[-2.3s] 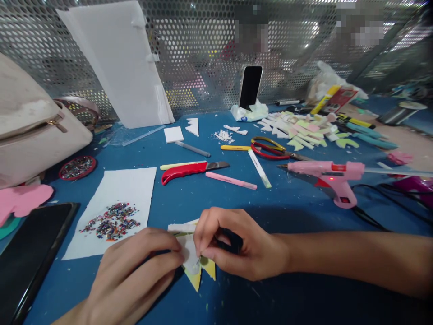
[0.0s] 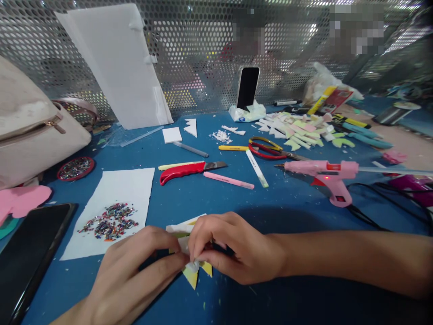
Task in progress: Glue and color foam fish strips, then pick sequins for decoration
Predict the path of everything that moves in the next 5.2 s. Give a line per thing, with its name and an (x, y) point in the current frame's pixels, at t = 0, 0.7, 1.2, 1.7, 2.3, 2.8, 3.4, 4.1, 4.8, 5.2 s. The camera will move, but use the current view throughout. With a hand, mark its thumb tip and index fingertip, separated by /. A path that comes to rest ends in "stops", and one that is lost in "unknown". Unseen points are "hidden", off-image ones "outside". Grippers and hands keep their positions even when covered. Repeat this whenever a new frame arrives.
left hand: (172, 258)/(183, 265) (172, 265)/(184, 270) (171, 269)/(183, 270) (167, 278)/(179, 273) (170, 280)/(182, 273) (170, 280)/(182, 276) (172, 266)/(181, 268) (164, 243)/(172, 245) (167, 228)/(171, 227) (177, 232)/(181, 235)
right hand: (200, 256)/(200, 263) (201, 260)/(204, 268) (195, 256)/(196, 254) (193, 260)/(197, 257) (193, 258)/(198, 257) (196, 257)/(199, 256) (200, 246)/(201, 246) (202, 230)/(202, 230) (202, 235)/(202, 233) (204, 240)/(210, 244)

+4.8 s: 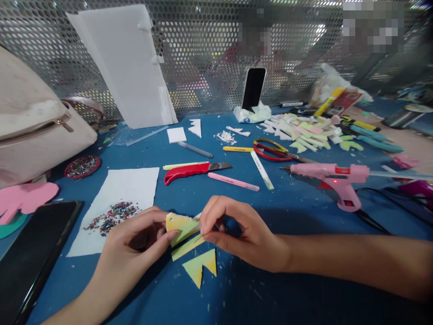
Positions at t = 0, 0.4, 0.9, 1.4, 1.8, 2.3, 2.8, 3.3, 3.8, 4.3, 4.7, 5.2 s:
yellow-green segmented foam fish: (191, 245) (194, 250) (199, 257) stops
left hand: (172, 229)/(175, 228) (181, 232)/(185, 236) (192, 241)/(196, 255) (194, 242)/(198, 256) (195, 243)/(197, 256) (193, 243)/(193, 258) (191, 239)/(193, 255) (189, 237)/(192, 251) (190, 238)/(191, 253) (189, 239)/(189, 256) stops
right hand: (207, 237)/(207, 235) (210, 241)/(216, 246) (208, 238)/(210, 243) (208, 239)/(206, 241) (204, 240)/(202, 242) (206, 240)/(202, 244) (207, 244)/(205, 246) (209, 245)/(207, 249) (209, 244)/(208, 251) (205, 244)/(205, 248) (208, 240)/(207, 248) (205, 237)/(203, 245)

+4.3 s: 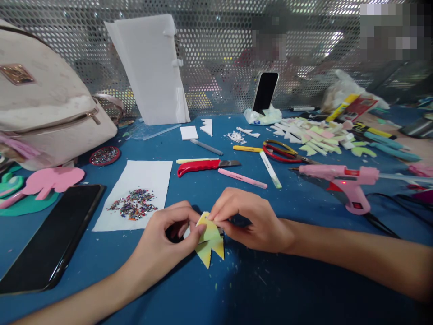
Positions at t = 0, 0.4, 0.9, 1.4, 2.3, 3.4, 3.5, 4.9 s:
left hand: (202, 223)/(201, 238) (202, 223)/(202, 237) (202, 224)/(200, 239) (204, 224)/(210, 234) (205, 225)/(214, 234) (207, 226)/(219, 230) (207, 227)/(219, 230) (205, 232)/(214, 231)
right hand: (219, 225)/(219, 228) (221, 222)/(221, 228) (219, 219)/(218, 225) (212, 202)/(219, 203) (211, 207)/(219, 205) (209, 210)/(218, 207) (207, 214)/(218, 208) (211, 183)/(211, 181)

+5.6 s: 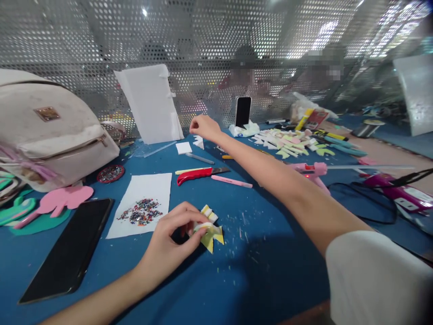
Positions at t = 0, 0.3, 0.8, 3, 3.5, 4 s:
right hand: (189, 131)/(191, 130) (195, 134)/(197, 131) (197, 132)/(200, 129) (227, 133)/(230, 129) stops

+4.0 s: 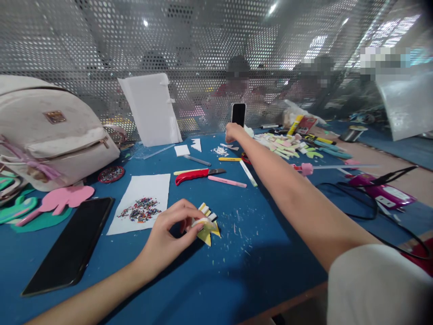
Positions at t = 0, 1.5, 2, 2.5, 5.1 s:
yellow-green segmented foam fish: (208, 225) (194, 213) (194, 211) (205, 217) (231, 231)
left hand: (202, 221)/(208, 222) (185, 192)/(180, 191) (187, 187)/(180, 188) (204, 192)/(197, 192) unknown

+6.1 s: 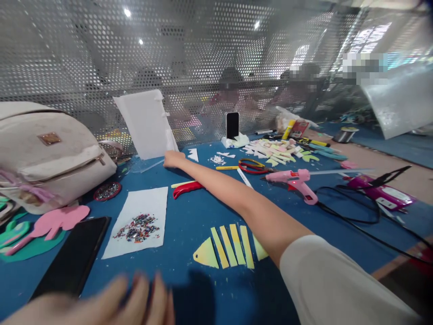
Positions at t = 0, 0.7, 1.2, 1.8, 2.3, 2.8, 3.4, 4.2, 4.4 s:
right hand: (163, 165)/(165, 161) (164, 154)/(166, 150) (170, 137)/(169, 137) (168, 150)/(169, 151) (160, 157)/(160, 158) (155, 164)/(157, 165) (155, 164)/(155, 166) (154, 167)/(157, 170) (155, 170)/(155, 171)

